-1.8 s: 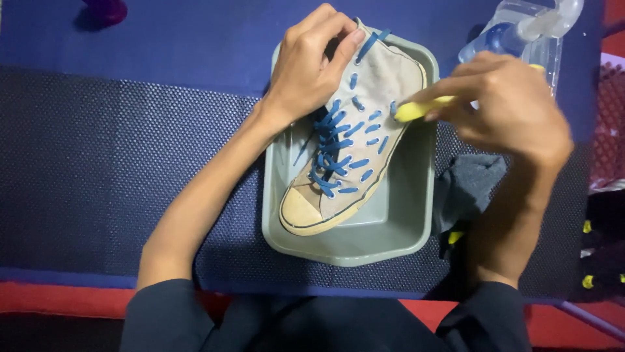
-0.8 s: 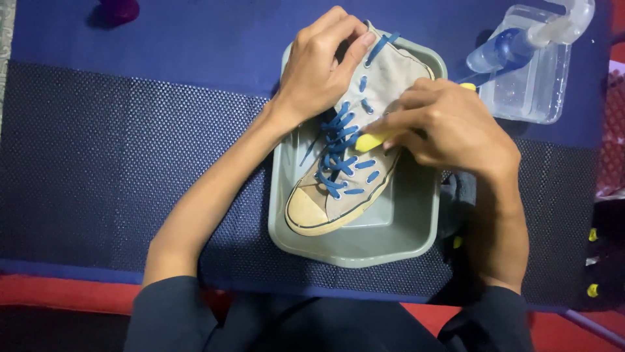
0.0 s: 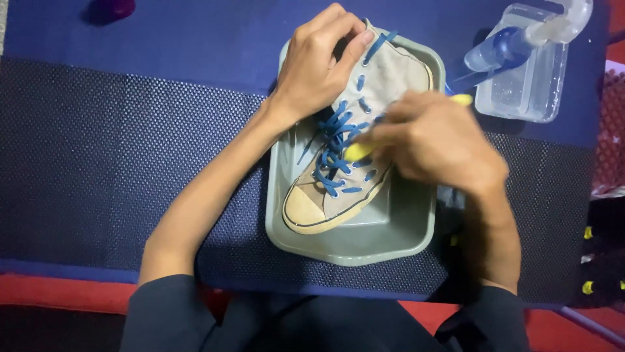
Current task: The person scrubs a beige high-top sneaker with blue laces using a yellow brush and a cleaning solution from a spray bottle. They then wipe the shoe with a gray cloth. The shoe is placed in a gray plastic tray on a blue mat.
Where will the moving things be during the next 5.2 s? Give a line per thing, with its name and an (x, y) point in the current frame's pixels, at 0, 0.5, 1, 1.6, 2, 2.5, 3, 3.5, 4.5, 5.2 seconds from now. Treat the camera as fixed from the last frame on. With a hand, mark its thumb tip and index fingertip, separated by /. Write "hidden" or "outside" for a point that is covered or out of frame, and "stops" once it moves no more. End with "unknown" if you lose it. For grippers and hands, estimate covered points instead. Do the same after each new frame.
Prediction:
yellow brush: (408, 126) (584, 105) (552, 104) (451, 108) (436, 118) (453, 105) (450, 99) (449, 95) (458, 99) (431, 95)
right hand: (390, 141)/(361, 140) (549, 103)/(560, 90) (525, 106)/(523, 98) (428, 124)/(410, 115) (415, 138)/(391, 129) (425, 121)/(406, 122) (422, 121)/(402, 115) (420, 117)/(402, 105) (431, 106)/(416, 96) (412, 99)/(380, 104)

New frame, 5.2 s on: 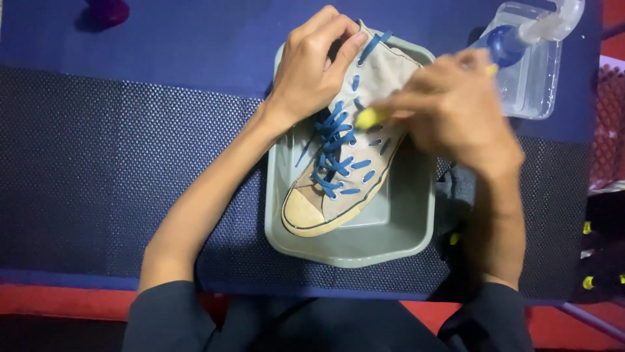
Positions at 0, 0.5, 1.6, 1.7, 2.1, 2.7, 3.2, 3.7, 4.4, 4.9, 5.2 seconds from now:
yellow brush: (426, 95) (409, 100) (409, 78) (389, 96) (424, 75) (420, 80) (442, 80) (422, 96) (422, 94) (422, 109) (402, 113)
right hand: (408, 99)/(375, 105) (365, 118)/(358, 107) (371, 81)/(357, 78) (352, 97)/(339, 101) (391, 78)/(371, 70) (378, 80)/(366, 75) (404, 84)/(389, 84) (394, 111)/(371, 105) (408, 105)/(370, 103) (401, 131)/(371, 133) (381, 133)/(352, 129)

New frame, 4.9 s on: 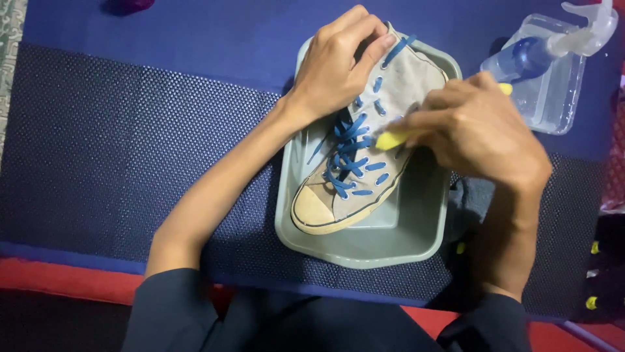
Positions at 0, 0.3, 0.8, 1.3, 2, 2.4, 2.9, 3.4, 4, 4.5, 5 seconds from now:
yellow brush: (443, 115) (423, 118) (422, 130) (414, 130) (419, 129) (437, 126) (463, 119) (468, 126) (460, 124) (467, 125) (452, 133)
right hand: (419, 136)/(390, 135) (399, 137)/(370, 130) (401, 148)/(376, 150) (387, 151)/(366, 146) (389, 151)/(370, 143) (414, 147)/(382, 143) (451, 138)/(410, 130) (446, 150)/(413, 140) (437, 140)/(397, 144) (442, 152)/(397, 144) (437, 155)/(391, 157)

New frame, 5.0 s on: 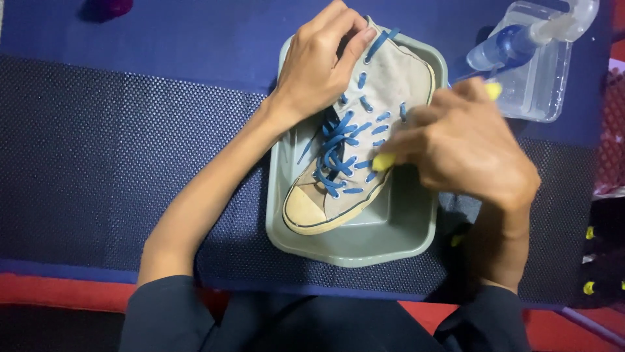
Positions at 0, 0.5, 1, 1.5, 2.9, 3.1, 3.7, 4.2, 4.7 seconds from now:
yellow brush: (437, 127) (404, 133) (393, 136) (396, 139) (424, 124) (437, 119) (426, 128) (438, 124) (545, 136)
right hand: (425, 150)/(378, 154) (380, 157)/(350, 153) (369, 160)/(346, 155) (376, 163)/(346, 159) (405, 142)/(367, 137) (408, 145)/(375, 138) (417, 148)/(372, 144) (420, 140)/(382, 141) (522, 144)/(516, 112)

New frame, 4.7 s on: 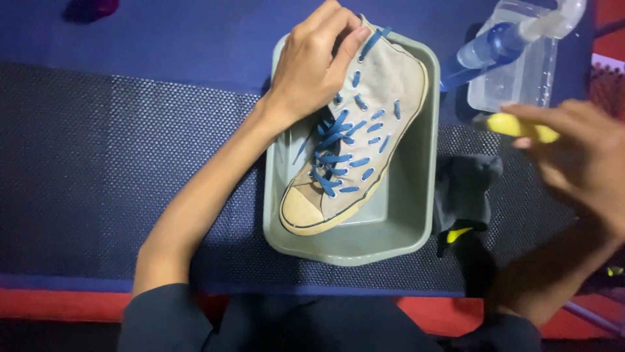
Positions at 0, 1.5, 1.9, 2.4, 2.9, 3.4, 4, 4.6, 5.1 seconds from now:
yellow brush: (542, 131) (446, 135) stops
gray cloth with yellow patches: (465, 196) (548, 186) (487, 191) (502, 182) (443, 97) (409, 120) (422, 100) (415, 118) (377, 150)
right hand: (514, 138)/(507, 108) (608, 187)/(616, 187) (482, 221)/(498, 167) (542, 175)/(544, 175) (458, 114)/(461, 102) (401, 170)/(379, 141) (434, 145)/(405, 103) (402, 173)/(375, 128) (388, 216)/(331, 186)

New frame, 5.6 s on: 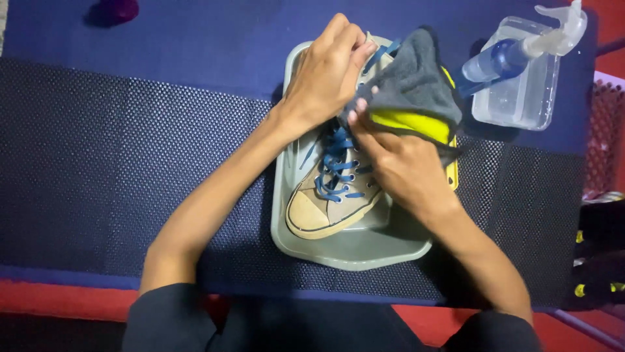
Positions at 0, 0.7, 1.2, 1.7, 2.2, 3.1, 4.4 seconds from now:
gray cloth with yellow patches: (410, 96) (432, 64) (412, 95) (415, 77) (454, 74) (421, 96) (414, 107)
right hand: (384, 145)/(351, 113) (409, 99)/(394, 79) (428, 161)/(384, 137) (407, 120)/(377, 96) (461, 93)/(454, 86) (442, 119)/(408, 90) (372, 142)/(342, 122)

